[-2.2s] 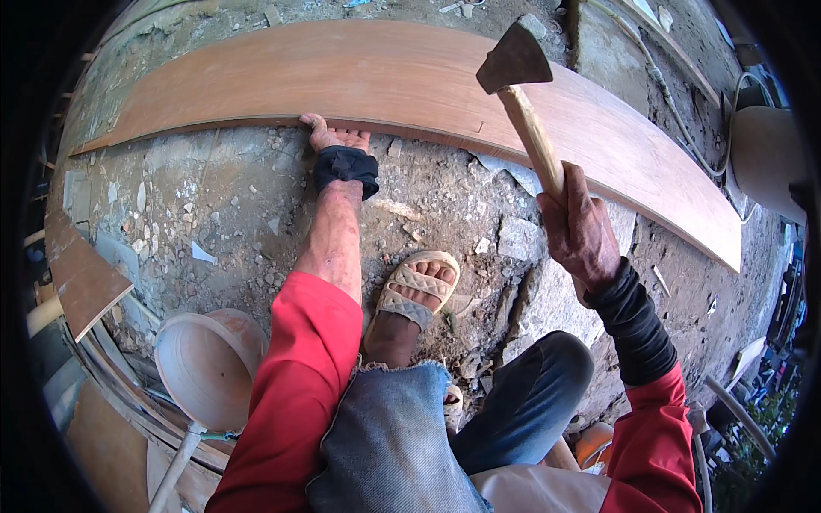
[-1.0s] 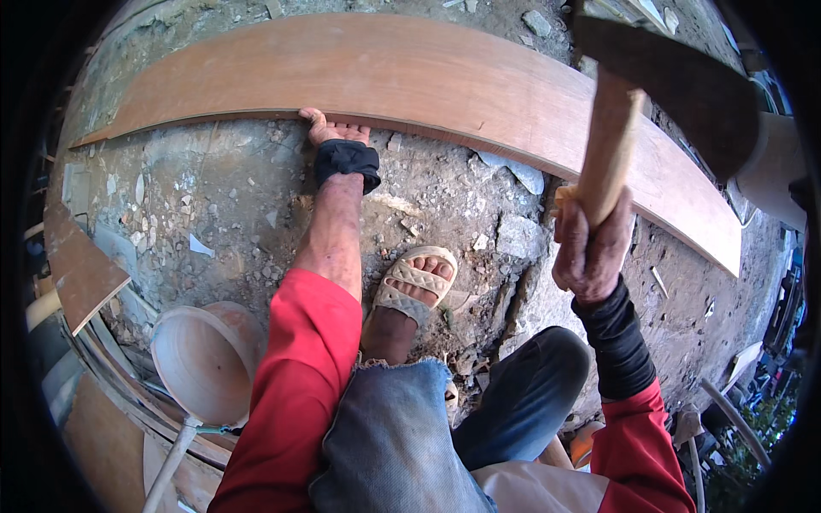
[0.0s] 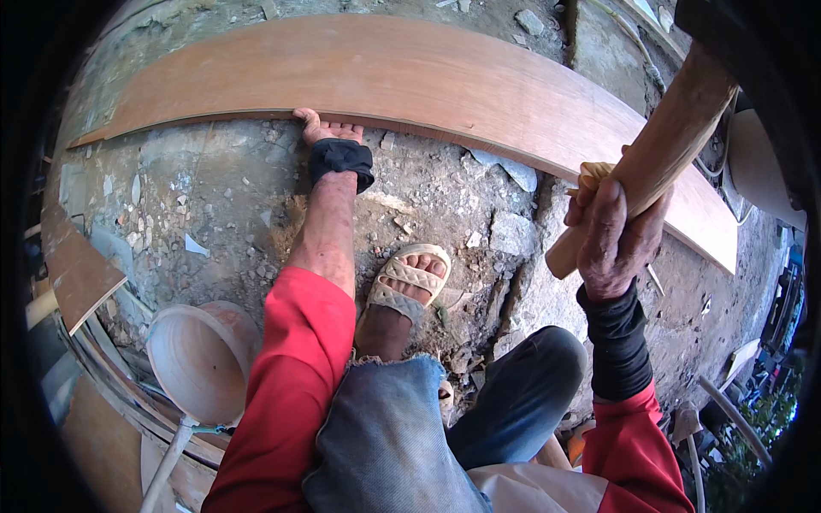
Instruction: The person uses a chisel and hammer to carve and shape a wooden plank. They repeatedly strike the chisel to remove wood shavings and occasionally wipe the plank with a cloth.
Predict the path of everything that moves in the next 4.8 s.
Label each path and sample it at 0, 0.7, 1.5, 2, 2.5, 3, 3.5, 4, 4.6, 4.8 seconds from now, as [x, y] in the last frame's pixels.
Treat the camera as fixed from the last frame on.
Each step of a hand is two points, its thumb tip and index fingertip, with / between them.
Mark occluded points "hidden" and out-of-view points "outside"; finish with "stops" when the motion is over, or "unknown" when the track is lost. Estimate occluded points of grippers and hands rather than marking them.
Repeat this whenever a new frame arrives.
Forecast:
hatchet with wooden handle: [680, 122] [575, 84] [476, 164] [505, 158] [579, 121] [567, 110] [687, 125] [632, 118] [570, 111] [580, 124]
left hand: [291, 107]/[326, 106] [310, 94]/[331, 97] [320, 91]/[328, 101] stops
right hand: [612, 186]/[618, 164] [574, 181]/[592, 145] [525, 214]/[529, 181] [517, 214]/[529, 193] [552, 188]/[566, 181] [564, 196]/[589, 149] [634, 175]/[649, 155] [592, 190]/[604, 163] [548, 197]/[571, 166] [542, 195]/[566, 167]

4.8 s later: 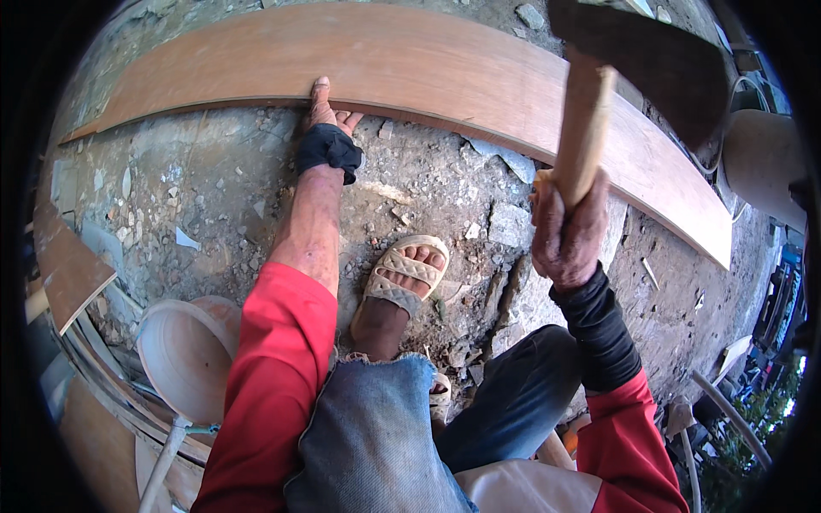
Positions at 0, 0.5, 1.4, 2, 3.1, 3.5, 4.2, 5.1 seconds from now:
hatchet with wooden handle: [586, 115] [451, 221] [617, 210] [538, 197] [511, 160] [506, 171] [507, 164] [498, 156]
long reddish wooden plank: [400, 59] [434, 64] [469, 78] [221, 120] stops
left hand: [323, 76]/[324, 89] [317, 76]/[319, 91] [438, 109]/[427, 118] [308, 171]/[322, 160] [222, 323]/[221, 318] [233, 328]/[229, 318] [208, 329]/[206, 324] [222, 316]/[223, 307]
right hand: [547, 185]/[571, 158] [459, 262]/[454, 266] [621, 229]/[596, 227] [541, 199]/[525, 205] [511, 150]/[492, 154] [504, 173]/[494, 181] [515, 166]/[494, 169] [501, 152]/[483, 158]

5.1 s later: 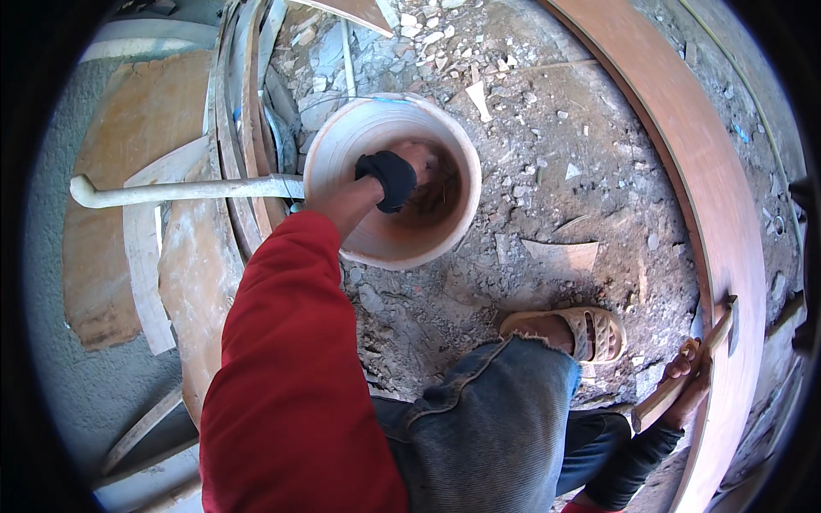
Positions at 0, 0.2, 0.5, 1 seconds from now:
left hand: [426, 174]/[432, 169] [436, 185]/[440, 175] [424, 179]/[430, 164] [414, 158]/[416, 151]

